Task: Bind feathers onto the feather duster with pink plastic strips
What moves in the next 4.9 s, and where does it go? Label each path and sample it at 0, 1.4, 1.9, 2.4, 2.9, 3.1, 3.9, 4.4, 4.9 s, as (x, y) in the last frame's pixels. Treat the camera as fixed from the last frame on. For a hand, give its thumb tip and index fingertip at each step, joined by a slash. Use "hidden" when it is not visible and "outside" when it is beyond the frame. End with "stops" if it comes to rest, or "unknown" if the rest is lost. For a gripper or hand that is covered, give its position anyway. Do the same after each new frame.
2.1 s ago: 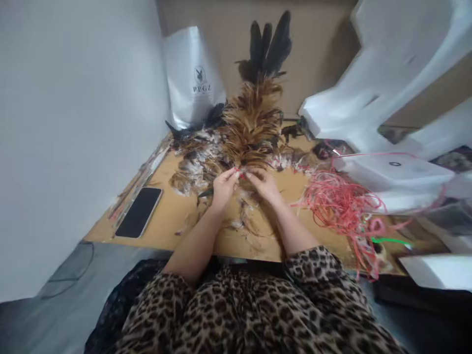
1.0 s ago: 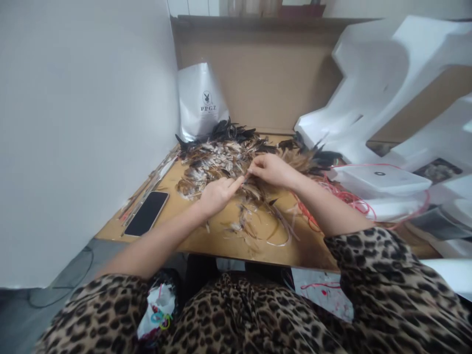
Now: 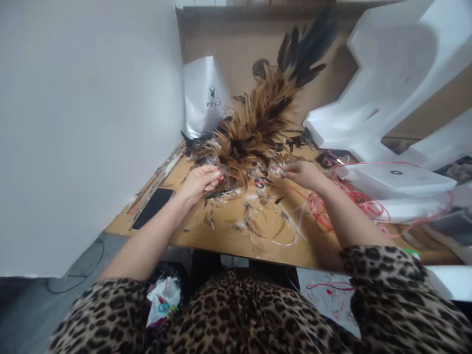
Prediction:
brown and black feather duster: (262, 110) (262, 142) (273, 124) (270, 125) (278, 124) (276, 122) (250, 124) (258, 125) (254, 128)
pink plastic binding strip: (223, 178) (239, 181) (248, 179) (253, 184) (250, 184) (255, 181) (262, 183) (267, 190) (265, 190)
left hand: (223, 175)/(220, 174) (235, 185)/(237, 181) (249, 184)/(248, 179) (253, 186)/(256, 190) (252, 187)/(252, 188) (255, 183)/(255, 185) (245, 177)/(244, 180) stops

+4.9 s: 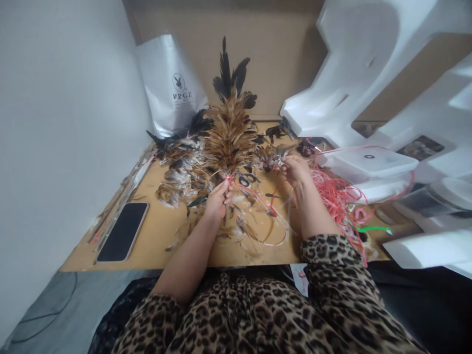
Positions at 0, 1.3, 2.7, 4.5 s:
brown and black feather duster: (231, 123) (247, 119) (242, 117) (261, 95)
pink plastic binding strip: (251, 191) (230, 181) (228, 183) (236, 201)
small brown feather tuft: (275, 159) (236, 174) hidden hidden
left hand: (230, 181)/(230, 183) (233, 183)/(235, 179) (226, 180)/(230, 187) (213, 187)/(213, 195)
right hand: (281, 159)/(285, 162) (234, 179)/(236, 183) (231, 183)/(231, 189) (271, 177)/(271, 178)

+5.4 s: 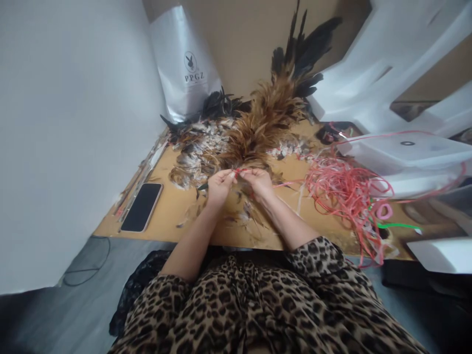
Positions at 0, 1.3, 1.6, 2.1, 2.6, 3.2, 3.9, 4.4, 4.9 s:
brown and black feather duster: (271, 108) (246, 99) (226, 100) (231, 104) (232, 109) (239, 119) (239, 112) (245, 114) (251, 112)
pink plastic binding strip: (238, 171) (233, 167) (246, 172) (247, 176) (247, 175) (229, 174) (229, 171) (231, 173) (233, 173)
small brown feather tuft: hidden hidden hidden hidden (270, 146) (236, 163) hidden hidden hidden
left hand: (236, 172)/(234, 172) (233, 170)/(235, 170) (225, 167)/(225, 173) (228, 169)/(227, 173) (228, 170)/(228, 172) (224, 166)/(232, 172) (226, 169)/(231, 172) (226, 169)/(234, 176) (233, 171)/(238, 177)
right hand: (239, 172)/(240, 175) (238, 171)/(240, 176) (264, 173)/(270, 181) (268, 181)/(265, 179) (280, 156)/(276, 153) (240, 169)/(238, 169) (234, 169)/(241, 174) (236, 169)/(237, 168) (235, 168)/(238, 170)

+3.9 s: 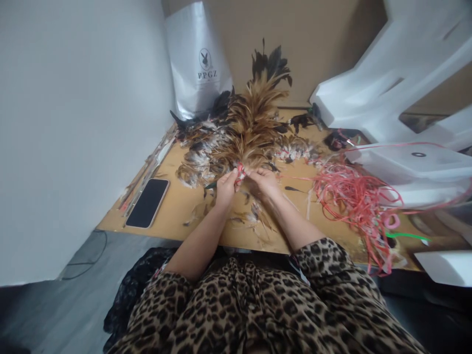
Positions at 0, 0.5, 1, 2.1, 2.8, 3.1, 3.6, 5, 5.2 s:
brown and black feather duster: (256, 113) (263, 116) (269, 114) (268, 110) (261, 105) (278, 119) (284, 126) (281, 85) (276, 90)
right hand: (247, 170)/(252, 175) (250, 171)/(249, 169) (249, 169)/(249, 171) (246, 170)/(251, 173) (248, 170)/(247, 179) (245, 178)/(247, 185) (249, 173)/(251, 177) (253, 172)/(248, 169) (244, 169)/(244, 172)

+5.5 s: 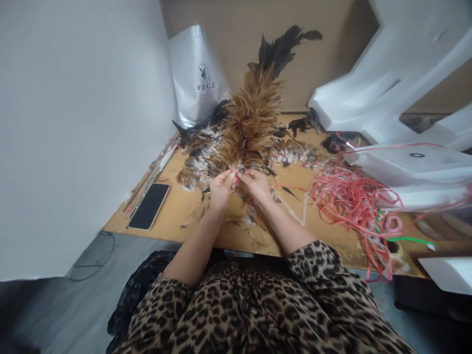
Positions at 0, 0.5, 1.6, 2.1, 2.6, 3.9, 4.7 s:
brown and black feather duster: (254, 108) (265, 111) (267, 99) (280, 105) (262, 102) (240, 113) (241, 114)
pink plastic binding strip: (237, 176) (237, 176) (249, 170) (246, 169) (248, 177) (264, 183) (239, 173)
left hand: (237, 173)/(237, 174) (237, 175)/(236, 172) (251, 171)/(253, 173) (245, 173)/(247, 166) (246, 173)/(250, 173) (238, 171)/(237, 173) (238, 171)/(239, 173)
right hand: (237, 174)/(241, 177) (240, 177)/(243, 183) (250, 171)/(253, 177) (248, 170)/(247, 172) unknown

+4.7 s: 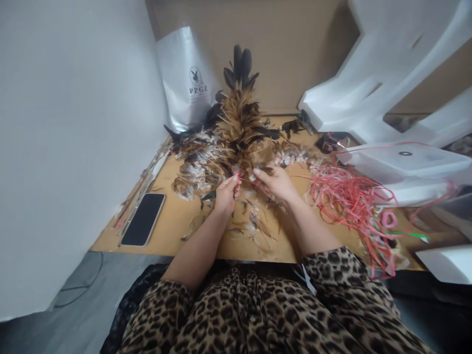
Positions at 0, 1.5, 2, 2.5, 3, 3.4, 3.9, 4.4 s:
brown and black feather duster: (240, 118) (267, 120) (270, 115) (262, 112) (278, 129) (316, 138) (305, 164) (265, 74)
pink plastic binding strip: (240, 178) (244, 179) (246, 179) (244, 178) (243, 182) (254, 181) (290, 148) (252, 189)
right hand: (253, 170)/(255, 179) (245, 175)/(248, 175) (247, 175)/(246, 176) (248, 180)/(247, 185) (246, 187)/(248, 193) (247, 171)/(248, 170) (358, 99)/(362, 120) (303, 165)/(300, 163)

